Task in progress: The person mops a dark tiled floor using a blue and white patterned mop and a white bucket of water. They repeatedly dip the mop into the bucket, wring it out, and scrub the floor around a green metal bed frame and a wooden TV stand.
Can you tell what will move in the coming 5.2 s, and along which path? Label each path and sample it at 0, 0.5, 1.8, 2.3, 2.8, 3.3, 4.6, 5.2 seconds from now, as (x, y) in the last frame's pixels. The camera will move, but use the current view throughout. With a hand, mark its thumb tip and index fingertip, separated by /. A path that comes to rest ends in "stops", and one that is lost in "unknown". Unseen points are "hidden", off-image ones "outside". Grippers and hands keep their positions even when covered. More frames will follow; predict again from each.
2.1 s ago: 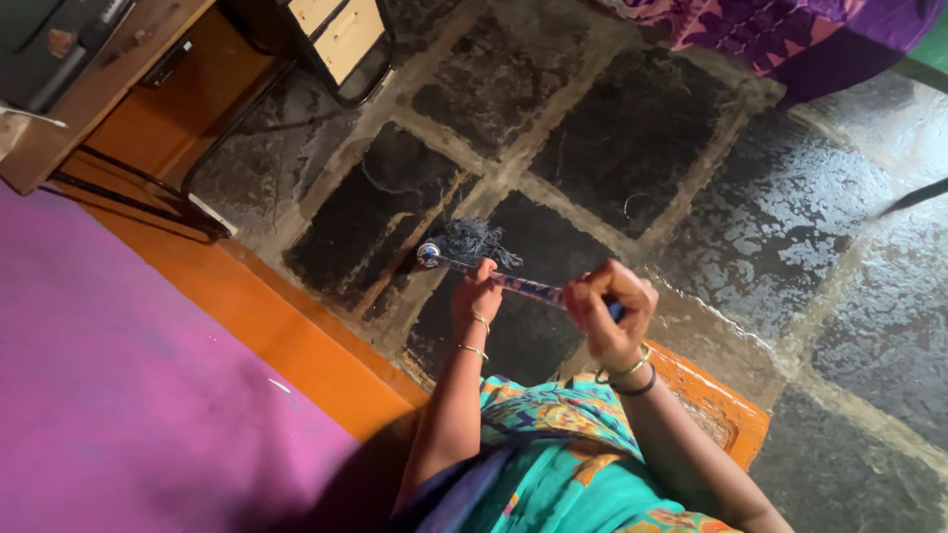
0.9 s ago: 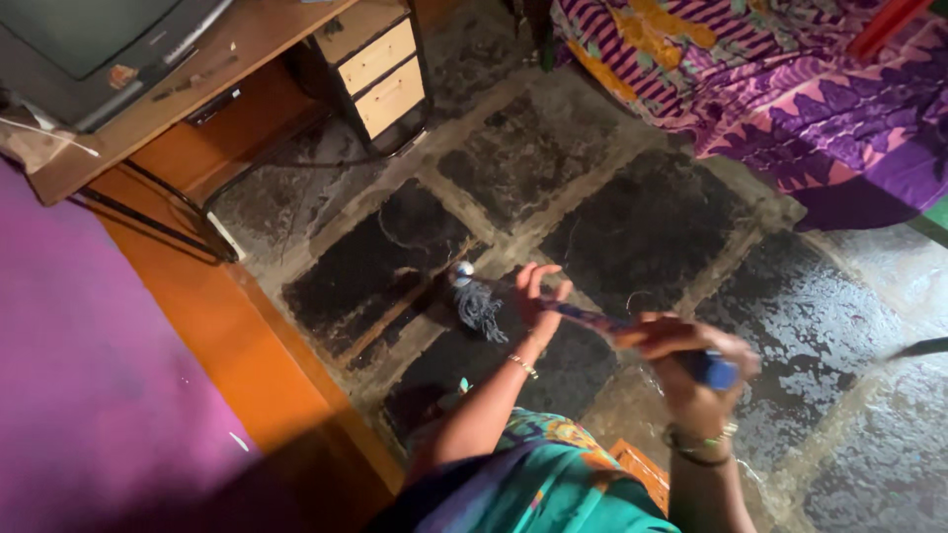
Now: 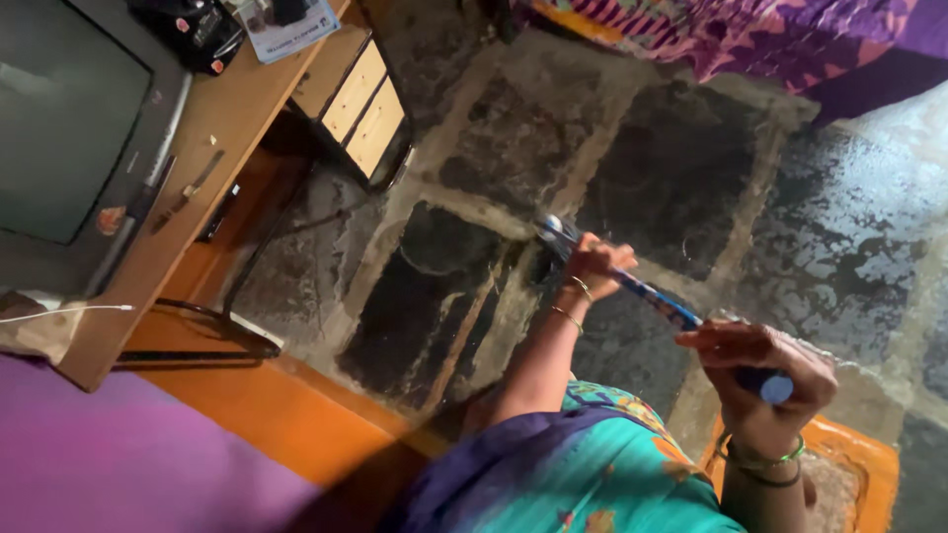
string mop with blue and white patterned handle: (622, 278) (462, 300) (653, 313) (679, 333) (646, 336) (624, 330) (731, 415) (475, 336)
left hand: (628, 263)/(622, 266) (467, 288)/(462, 292) (672, 320)/(669, 312) (676, 334)/(681, 331) (656, 337)/(654, 334) (631, 334)/(624, 326) (730, 398)/(725, 389) (484, 319)/(473, 312)
right hand: (704, 344)/(711, 358) (539, 334)/(542, 334) (724, 405)/(737, 416) (835, 379)/(816, 391) (749, 383)/(735, 380) (681, 382)/(659, 378) outside (546, 388)/(539, 384)

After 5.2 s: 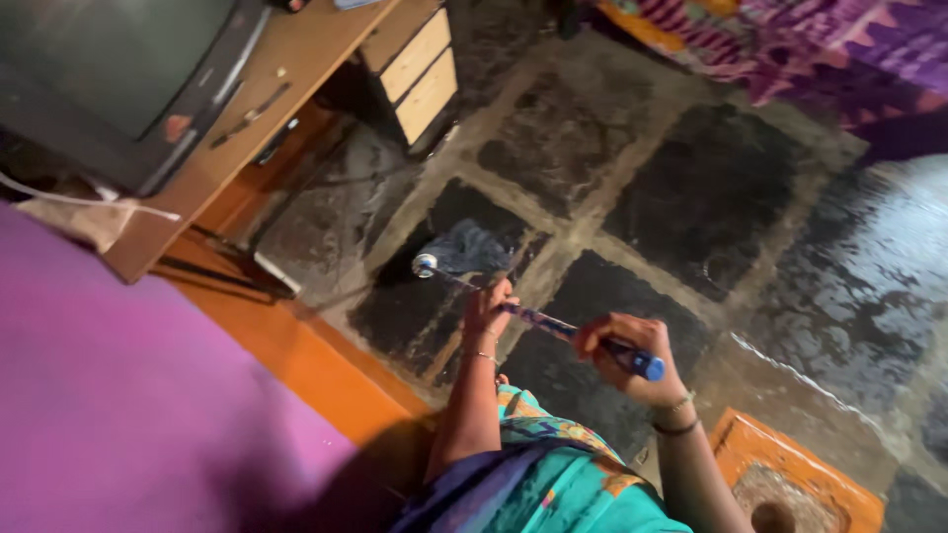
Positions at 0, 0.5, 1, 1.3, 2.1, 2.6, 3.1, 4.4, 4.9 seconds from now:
string mop with blue and white patterned handle: (515, 309) (425, 331) (420, 356) (431, 324) (621, 364) (800, 502) outside outside outside
left hand: (518, 300)/(507, 292) (430, 323)/(421, 324) (428, 331)/(402, 346) (428, 297)/(398, 305) (621, 371)/(617, 357) (793, 509)/(801, 478) outside outside outside
right hand: (595, 355)/(591, 349) (478, 337)/(471, 337) (479, 361)/(471, 365) (490, 340)/(481, 342) (810, 499)/(805, 482) outside outside outside outside

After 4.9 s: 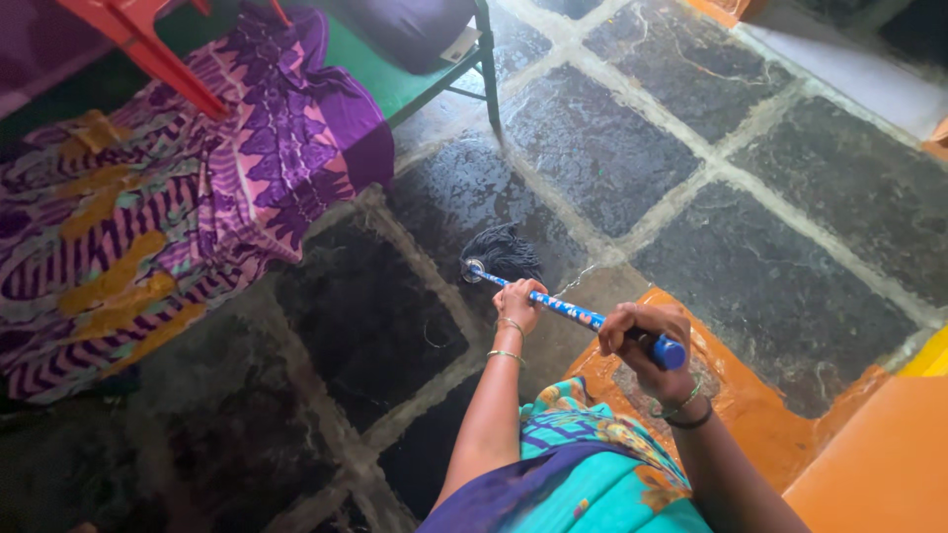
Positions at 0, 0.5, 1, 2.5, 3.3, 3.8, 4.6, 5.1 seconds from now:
string mop with blue and white patterned handle: (542, 299) (526, 258) (509, 198) (468, 119) (509, 141) (610, 211) (498, 211) (443, 233)
left hand: (537, 302)/(542, 296) (520, 266)/(522, 263) (499, 219)/(500, 216) (498, 155)/(489, 148) (528, 169)/(522, 167) (629, 255)/(629, 246) (515, 235)/(518, 230) (471, 242)/(469, 241)
right hand: (621, 339)/(621, 344) (584, 264)/(587, 264) (556, 157)/(566, 171) (478, 87)/(486, 97) (572, 104)/(569, 118) (727, 157)/(703, 159) (552, 180)/(542, 205) (423, 239)/(431, 241)

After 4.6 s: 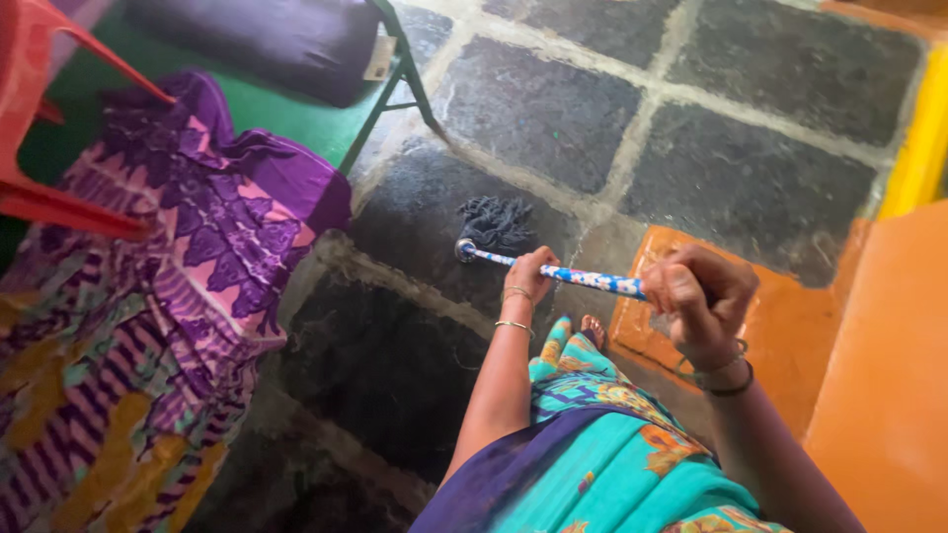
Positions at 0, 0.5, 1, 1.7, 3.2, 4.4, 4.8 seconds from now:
string mop with blue and white patterned handle: (554, 272) (504, 321) (540, 363) (713, 402) (486, 319) (486, 188) (514, 118)
left hand: (551, 268)/(552, 261) (509, 295)/(507, 294) (547, 336)/(540, 328) (704, 383)/(697, 365) (492, 300)/(487, 313) (479, 207)/(471, 197) (505, 146)/(495, 129)
right hand: (677, 267)/(673, 297) (546, 387)/(550, 381) (593, 439)/(588, 434) (834, 473)/(826, 498) (562, 319)/(561, 335) (570, 113)/(582, 124) (617, 46)/(627, 60)

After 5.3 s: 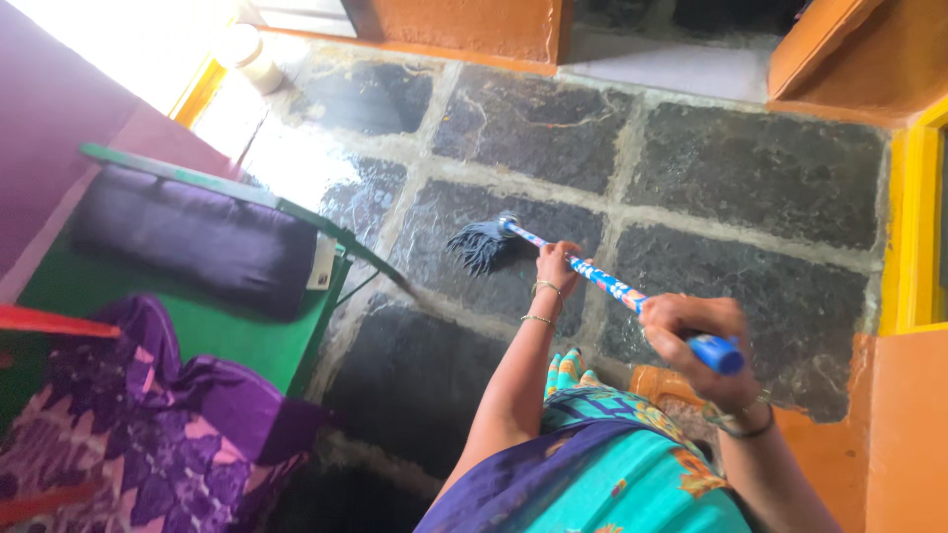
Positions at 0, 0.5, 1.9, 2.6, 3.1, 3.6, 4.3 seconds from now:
string mop with blue and white patterned handle: (581, 266) (632, 259) (947, 288) (665, 184) (574, 144) (557, 107) (561, 74)
left hand: (588, 265)/(576, 245) (634, 276)/(626, 253) (894, 316)/(915, 302) (629, 198)/(628, 196) (543, 162)/(532, 162) (528, 129)/(521, 132) (527, 117)/(525, 117)
right hand: (658, 332)/(667, 344) (679, 308)/(699, 317) outside (815, 151)/(825, 151) (677, 93)/(679, 74) (636, 30)/(656, 23) outside

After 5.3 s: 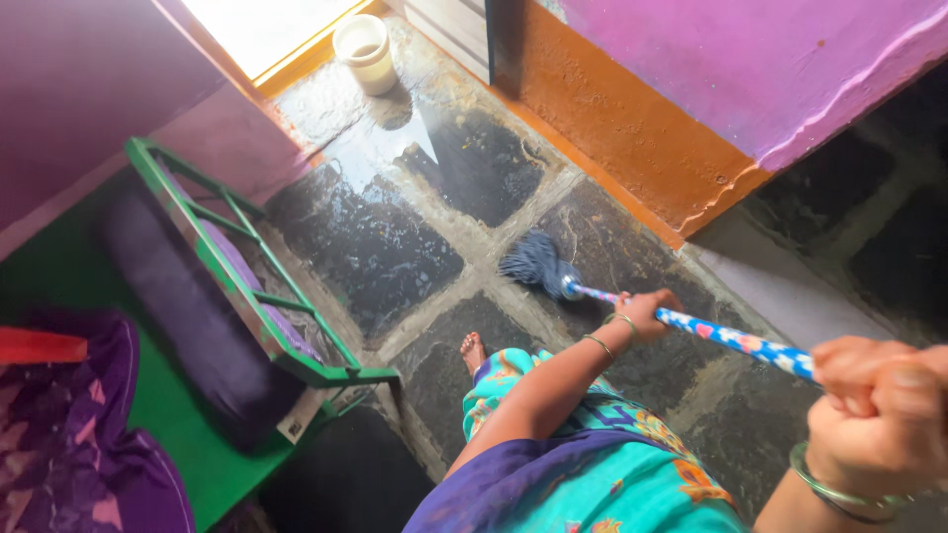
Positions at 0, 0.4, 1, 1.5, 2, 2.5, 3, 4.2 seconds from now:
string mop with blue and white patterned handle: (667, 317) (640, 336) (415, 291) (372, 278) (416, 230) (484, 218) (549, 236) (534, 228)
left hand: (673, 328)/(675, 312) (641, 352)/(646, 340) (426, 290)/(428, 282) (391, 287)/(386, 278) (427, 249)/(421, 242) (480, 234)/(471, 234) (527, 249)/(518, 245) (499, 233)/(484, 241)
right hand: (899, 369)/(880, 405) (869, 334)/(859, 360) (480, 236)/(495, 225) (395, 231)/(397, 218) (466, 133)/(459, 142) (543, 125)/(537, 142) (648, 161)/(638, 176) (631, 145)/(627, 159)

